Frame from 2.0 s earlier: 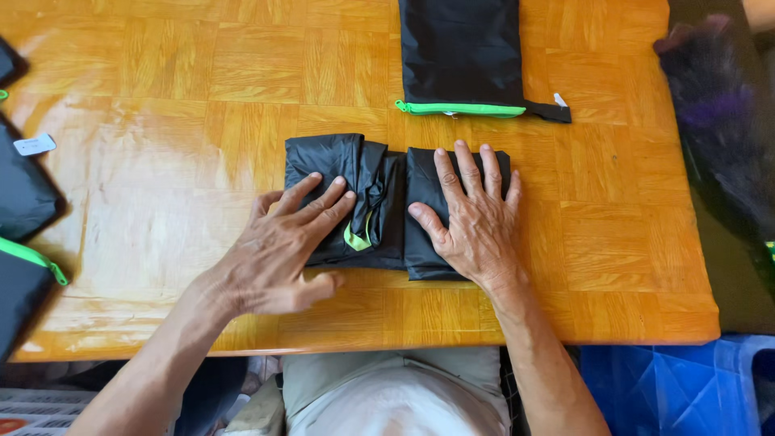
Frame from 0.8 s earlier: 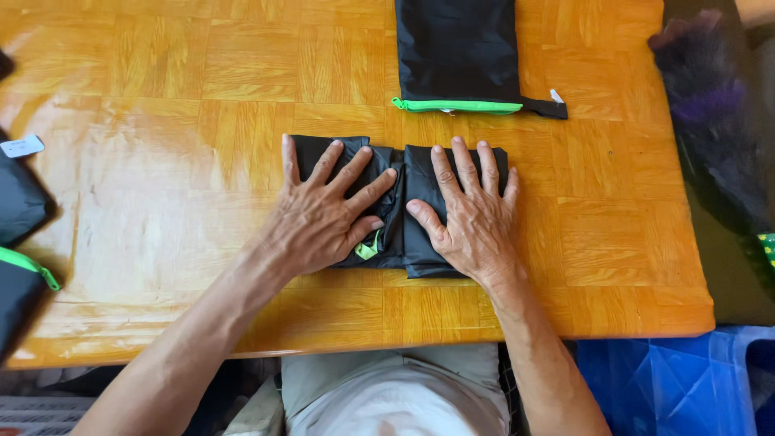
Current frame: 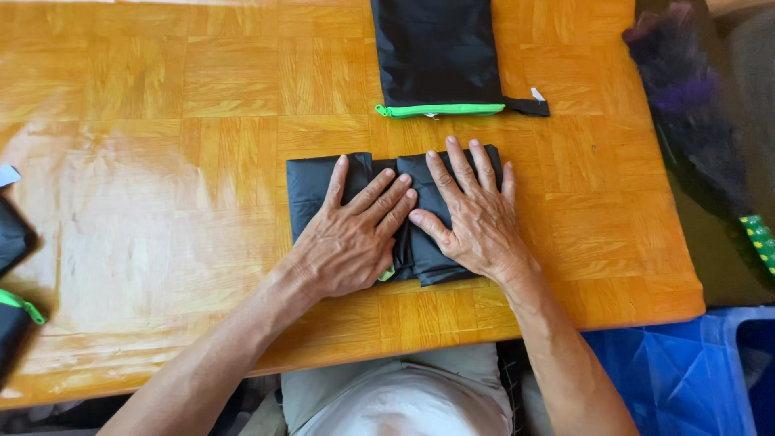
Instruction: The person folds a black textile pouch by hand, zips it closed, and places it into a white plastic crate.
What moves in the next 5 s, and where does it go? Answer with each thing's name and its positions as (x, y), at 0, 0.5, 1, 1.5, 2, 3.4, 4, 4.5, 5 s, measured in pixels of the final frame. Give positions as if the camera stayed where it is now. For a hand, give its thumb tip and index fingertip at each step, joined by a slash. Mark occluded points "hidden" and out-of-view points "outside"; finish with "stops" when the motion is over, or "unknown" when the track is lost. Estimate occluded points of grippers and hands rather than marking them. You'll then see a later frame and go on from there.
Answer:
folded black fabric: (397, 218) (401, 215) (398, 214) (377, 214) (354, 215) (331, 230) (371, 236) (390, 234) (413, 207)
left hand: (389, 245)/(417, 191) (413, 245)/(414, 187) (404, 236)/(399, 188) (384, 245)/(379, 191) (367, 242)/(347, 241) (320, 221)/(276, 198) (331, 266)/(308, 192) (378, 268)/(364, 219) (397, 231)/(381, 202)
right hand: (413, 216)/(427, 154) (470, 179)/(514, 133) (450, 186)/(488, 105) (368, 197)/(420, 106) (375, 160)/(361, 112) (307, 193)/(307, 147) (384, 288)/(380, 192) (396, 267)/(408, 210) (448, 231)/(493, 198)

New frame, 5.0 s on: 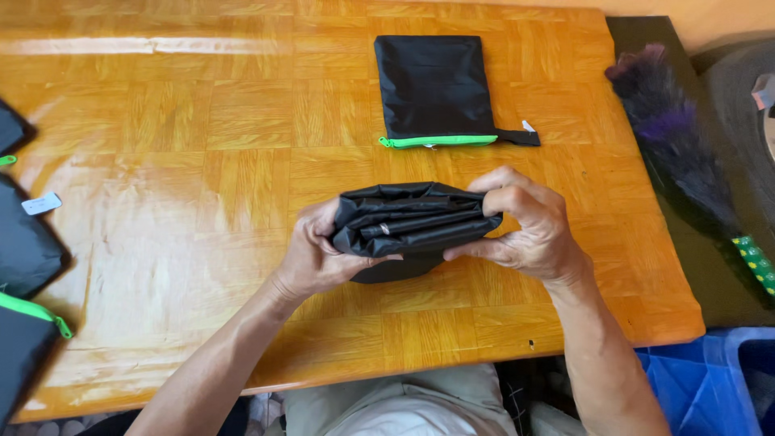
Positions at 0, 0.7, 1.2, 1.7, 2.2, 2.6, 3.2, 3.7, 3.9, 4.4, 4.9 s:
folded black fabric: (412, 228) (432, 226) (405, 236) (421, 238) (403, 243) (395, 202) (384, 199) (376, 208) (373, 215) (375, 194) (350, 170)
left hand: (397, 250)/(382, 223) (408, 244)/(385, 233) (395, 242)/(383, 229) (386, 238)/(381, 235) (390, 227)/(371, 228) (388, 235)/(351, 177) (366, 215)/(297, 140) (335, 181)/(334, 189) (324, 166)/(328, 185) (336, 159)/(332, 124) (297, 149)/(288, 133)
right hand: (443, 248)/(483, 218) (443, 276)/(495, 214) (370, 252)/(359, 202) (330, 244)/(368, 190) (319, 169)/(359, 177) (427, 178)/(420, 143) (385, 202)/(411, 158) (379, 191)/(396, 166) (401, 163)/(403, 162) (381, 172)/(397, 140) (403, 174)/(393, 124)

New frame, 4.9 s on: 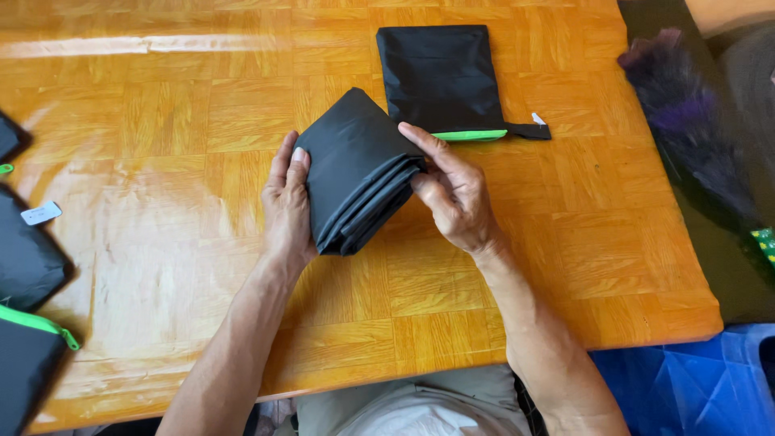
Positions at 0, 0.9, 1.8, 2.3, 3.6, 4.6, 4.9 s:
folded black fabric: (357, 172) (351, 164) (309, 130) (292, 142) (357, 201) (376, 242) (377, 244)
left hand: (301, 150)/(291, 133) (293, 155)/(283, 142) (236, 155)/(183, 134) (234, 156)/(219, 143) (357, 199)/(258, 158) (363, 180)/(359, 174) (360, 186)/(352, 177)
right hand: (413, 176)/(402, 123) (379, 197)/(422, 125) (341, 216)/(372, 176) (310, 256)/(323, 218) (385, 189)/(391, 168) (379, 174)/(402, 188) (376, 175)/(417, 166)

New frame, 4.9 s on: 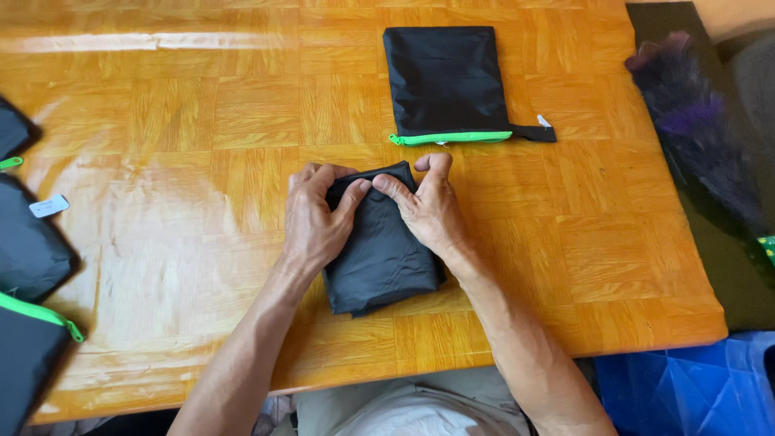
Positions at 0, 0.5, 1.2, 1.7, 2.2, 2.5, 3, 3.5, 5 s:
folded black fabric: (379, 242) (380, 240) (382, 240) (382, 243) (382, 242) (383, 235) (373, 201) (372, 203) (379, 236)
left hand: (364, 184)/(356, 175) (364, 183)/(354, 178) (366, 174)/(355, 180) (372, 179)/(354, 186) (368, 175)/(351, 184) (369, 182)/(351, 165) (381, 208)/(332, 165) (377, 197)/(357, 155) (427, 266)/(382, 174)
right hand: (380, 174)/(421, 166) (382, 183)/(406, 177) (374, 185)/(382, 167) (385, 183)/(405, 151) (378, 160)/(409, 178) (386, 161)/(402, 171) (412, 175)/(428, 139) (408, 187)/(428, 135) (388, 166)/(399, 194)

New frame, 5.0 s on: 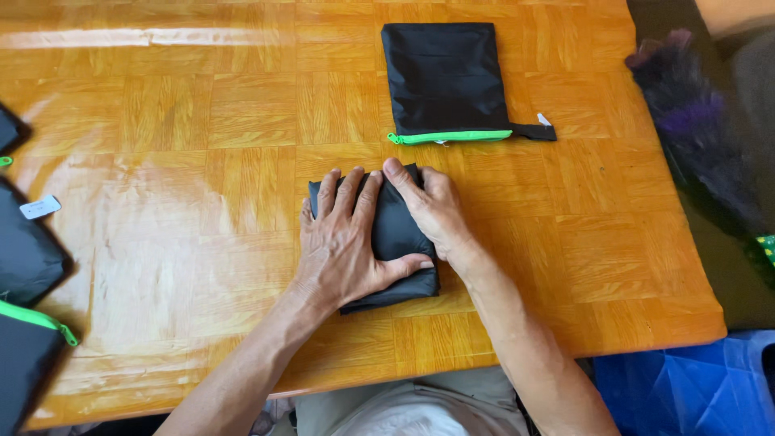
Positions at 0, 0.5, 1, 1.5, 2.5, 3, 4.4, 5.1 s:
folded black fabric: (378, 237) (388, 239) (453, 211) (474, 194) (464, 196) (464, 196) (441, 229) (454, 209)
black pouch with green zipper: (444, 81) (444, 81) (452, 79) (428, 86) (365, 110) (391, 94) (403, 107) (436, 102)
left hand: (426, 268)/(380, 174) (434, 262)/(376, 171) (420, 143)/(419, 124) (396, 137)/(392, 130) (438, 132)/(428, 126) (458, 116)/(457, 121) (432, 150)/(456, 131) (402, 150)/(410, 145)
right hand: (387, 166)/(398, 195) (379, 197)/(409, 173) (445, 171)/(456, 158) (477, 152)/(489, 147) (464, 155)/(481, 145) (460, 158)/(476, 140) (428, 200)/(446, 152) (451, 163)/(467, 138)

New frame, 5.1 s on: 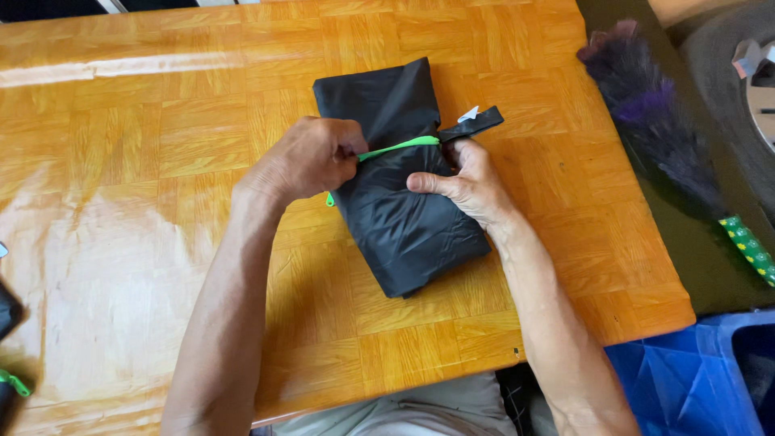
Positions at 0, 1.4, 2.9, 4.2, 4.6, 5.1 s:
folded black fabric: (407, 220) (447, 204) (440, 225) (428, 214) (418, 219) (420, 213)
black pouch with green zipper: (377, 115) (375, 95) (304, 132) (320, 121) (299, 147) (306, 114)
left hand: (350, 165)/(359, 159) (354, 150)/(358, 133) (380, 134)/(374, 122) (382, 116)/(378, 114) (343, 138)/(375, 133) (348, 148)/(392, 131)
right hand: (397, 175)/(414, 148) (448, 166)/(452, 153) (431, 187)/(435, 148) (394, 202)/(399, 140) (399, 211)/(395, 157) (397, 208)/(387, 151)

